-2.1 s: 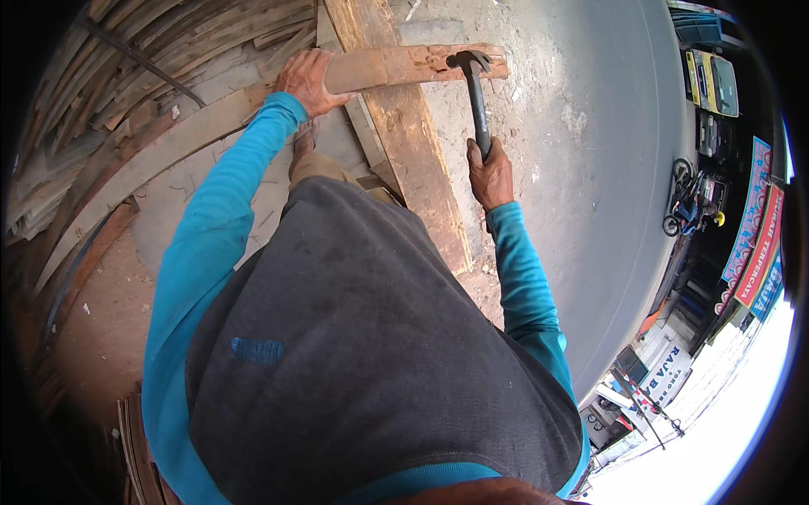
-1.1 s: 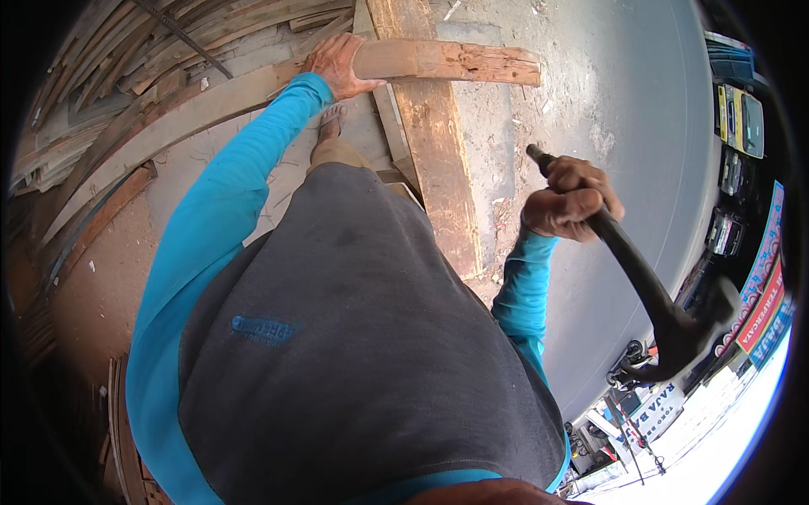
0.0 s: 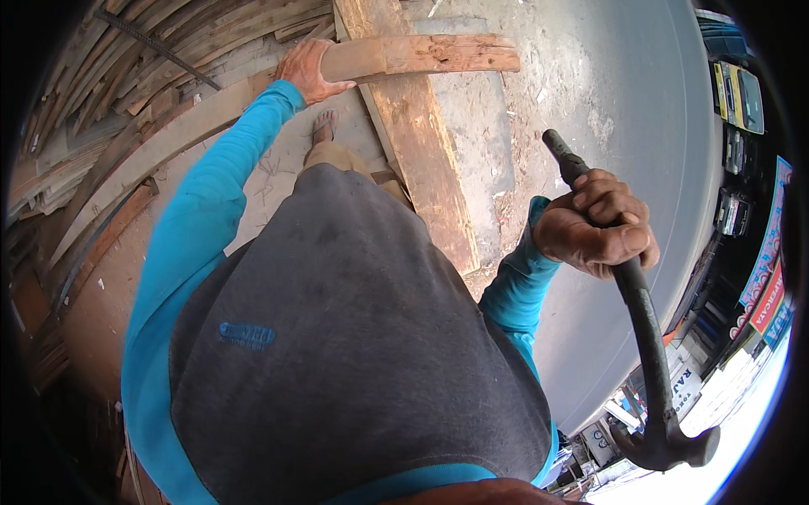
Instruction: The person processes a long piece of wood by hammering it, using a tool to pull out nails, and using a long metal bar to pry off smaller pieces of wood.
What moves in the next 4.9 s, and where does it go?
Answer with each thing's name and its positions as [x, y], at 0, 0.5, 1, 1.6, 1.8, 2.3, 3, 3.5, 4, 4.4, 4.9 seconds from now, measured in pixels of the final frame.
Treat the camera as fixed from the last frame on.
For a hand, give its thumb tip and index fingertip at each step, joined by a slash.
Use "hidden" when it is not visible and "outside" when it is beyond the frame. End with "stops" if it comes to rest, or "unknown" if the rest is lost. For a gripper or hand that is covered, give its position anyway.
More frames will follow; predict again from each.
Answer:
claw hammer with dark handle: [632, 288] [473, 146] [448, 129] [478, 117] [473, 104] [481, 95] [539, 112] [485, 111] [502, 121] [654, 292] [694, 247]
long wooden beam with notched end: [190, 129] [216, 113] [222, 114] [208, 125] [226, 89] [229, 95] [251, 97] [203, 116] [200, 116] [190, 125] [186, 127]
left hand: [346, 81]/[330, 42] [315, 45]/[294, 65] [321, 67]/[305, 94] [305, 71]/[293, 98] [290, 82]/[277, 109] [288, 82]/[271, 111] [333, 41]/[320, 47] [328, 98]/[330, 50] [330, 95]/[333, 50] stops
right hand: [629, 219]/[621, 213] [449, 161]/[452, 174] [433, 118]/[426, 129] [480, 98]/[469, 107] [490, 89]/[475, 89] [483, 75]/[470, 83] [539, 108]/[526, 118] [483, 127]/[483, 139] [489, 141]/[488, 148] [630, 263]/[624, 205] [660, 240]/[644, 182]

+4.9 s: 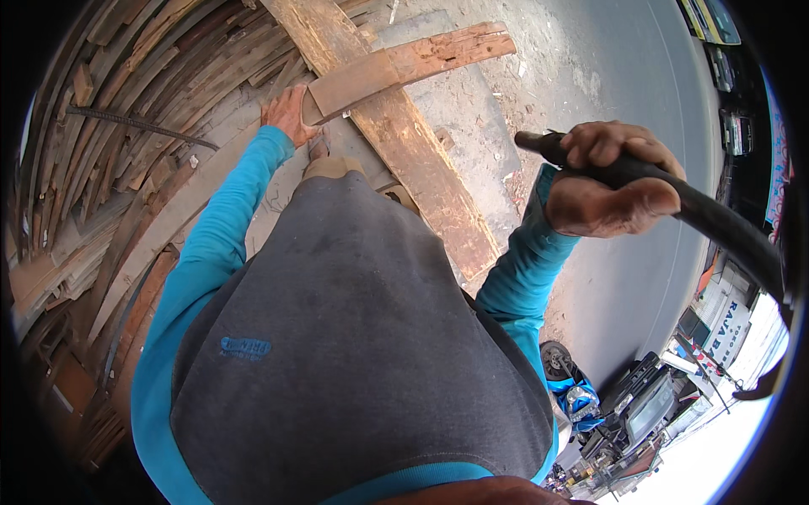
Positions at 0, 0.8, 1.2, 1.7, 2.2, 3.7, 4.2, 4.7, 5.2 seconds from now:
claw hammer with dark handle: [689, 205] [540, 134] [482, 154] [476, 175] [457, 149] [574, 132] [552, 115] [487, 115] [466, 120]
long wooden beam with notched end: [190, 196] [192, 193] [205, 177] [253, 168] [253, 162] [206, 184] [204, 188] [204, 180] [185, 196]
left hand: [314, 127]/[304, 85] [316, 124]/[305, 82] [342, 107]/[323, 53] [332, 100]/[320, 41] [332, 93]/[324, 43] [348, 110]/[336, 65] [348, 107]/[335, 64] [351, 106]/[341, 62] [358, 95]/[339, 56]
right hand: [650, 208]/[625, 149] [491, 153]/[485, 150] [473, 157]/[462, 168] [468, 172]/[456, 178] [444, 154]/[438, 160] [562, 130]/[541, 137] [549, 117]/[529, 130] [480, 119]/[474, 136] [463, 127]/[463, 139]

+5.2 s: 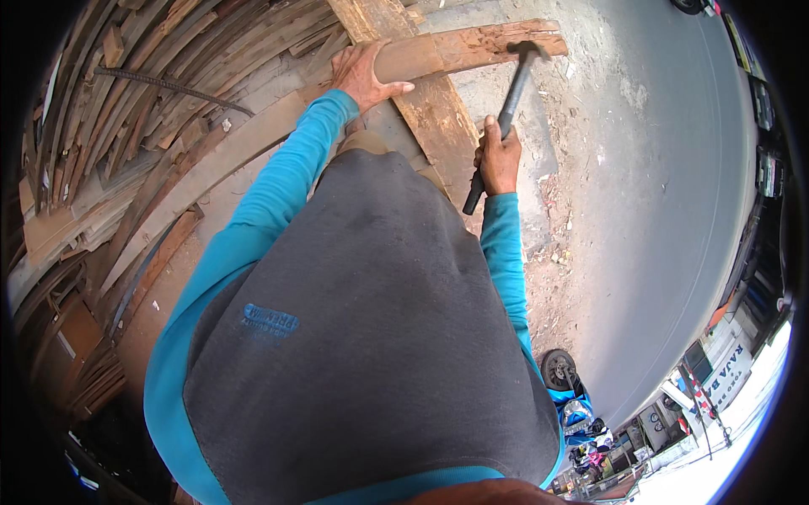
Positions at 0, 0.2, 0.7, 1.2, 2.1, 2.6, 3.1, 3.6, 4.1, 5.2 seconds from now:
claw hammer with dark handle: [506, 116] [499, 130] [442, 167] [361, 208] [206, 227] [228, 207] [247, 190] [242, 178] [212, 183] [161, 161]
long wooden beam with notched end: [209, 170] [195, 188] [183, 207] [186, 190] [175, 208] [180, 199] [185, 193] [182, 199] [186, 200] [179, 209]
left hand: [395, 78]/[377, 37] [252, 61]/[242, 49] [278, 151]/[235, 131] [281, 145]/[255, 114] [278, 137]/[249, 108] [280, 142]/[251, 117] [280, 142]/[253, 112] [275, 148]/[248, 119] [281, 145]/[261, 119] [270, 166]/[245, 145]
right hand: [503, 123]/[501, 135] [481, 136]/[481, 151] [441, 200]/[452, 199] [385, 207]/[387, 197] [208, 234]/[196, 223] [207, 244]/[199, 240] [224, 229]/[214, 226] [215, 221]/[206, 216] [205, 183]/[200, 170] [143, 151]/[147, 127]

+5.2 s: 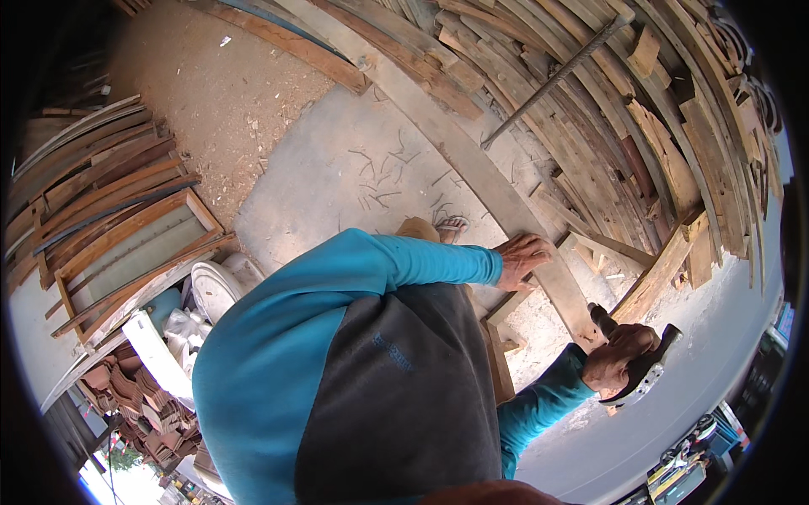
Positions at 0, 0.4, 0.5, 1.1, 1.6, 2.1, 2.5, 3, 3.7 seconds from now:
claw hammer with dark handle: [626, 347] [597, 314] [575, 317] [476, 262] [396, 229] [341, 207] [304, 73] [284, 83] [332, 86]
long wooden beam with notched end: [436, 126] [401, 78] stops
left hand: [527, 286]/[547, 260] [330, 231]/[322, 218] [303, 236]/[294, 227] [285, 226]/[283, 219] [227, 214]/[223, 214] [236, 129]/[239, 127] [240, 98]/[242, 96] [314, 78]/[313, 85] [350, 75]/[348, 81]
right hand: [642, 332]/[650, 316] [606, 276]/[625, 279] [591, 279]/[593, 279] [467, 233]/[480, 250] [334, 251]/[341, 263] [332, 208]/[342, 220] [334, 78]/[309, 66] [269, 75]/[252, 82] [340, 90]/[323, 93]

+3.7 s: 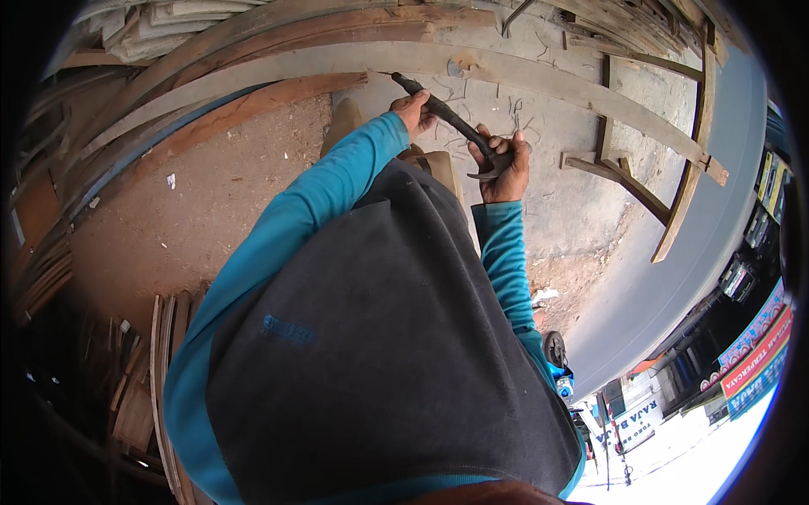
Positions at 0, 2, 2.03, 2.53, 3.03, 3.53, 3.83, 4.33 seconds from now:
claw hammer with dark handle: [455, 122] [446, 118] [444, 122] [458, 100] [454, 120] [445, 107] [418, 139] [369, 141]
left hand: [425, 90]/[427, 98] [411, 91]/[416, 97] [411, 92]/[416, 97] [411, 105]/[408, 108] [242, 135]/[241, 137] [212, 152]/[213, 152] [237, 138]/[237, 138] [231, 120]/[231, 120]
right hand: [521, 136]/[501, 148] [491, 122]/[479, 132] [487, 127]/[474, 134] [510, 100]/[504, 108] [508, 133]/[500, 140] [495, 107]/[491, 119] [454, 164]/[445, 166] [376, 178]/[368, 177]

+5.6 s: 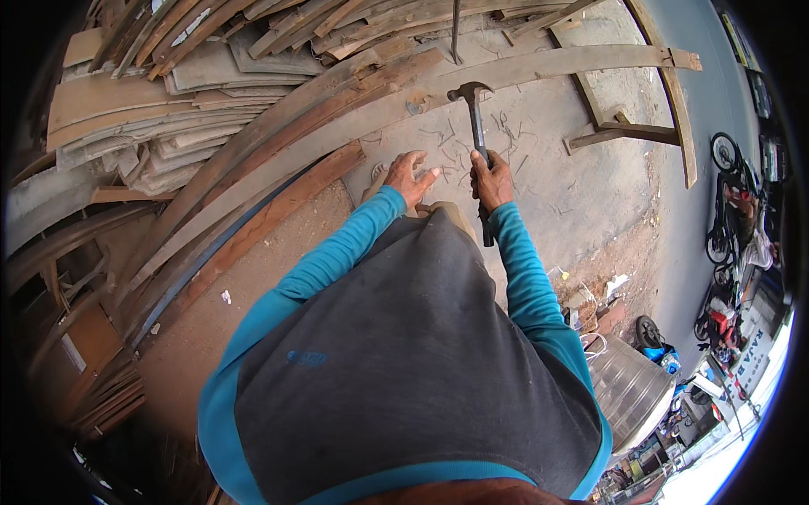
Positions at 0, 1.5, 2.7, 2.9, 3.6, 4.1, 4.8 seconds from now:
claw hammer with dark handle: [480, 149] [543, 93] [528, 82] stops
long wooden beam with notched end: [415, 98] [451, 93] [442, 101] [445, 99] [421, 101] stops
left hand: [437, 173]/[420, 152] [412, 128]/[409, 116] [412, 121]/[400, 124] [410, 124]/[399, 130] [419, 164]/[421, 167] [435, 233]/[418, 252] [467, 108]/[451, 98]
right hand: [473, 151]/[474, 164] [553, 93]/[552, 87] outside outside outside unknown

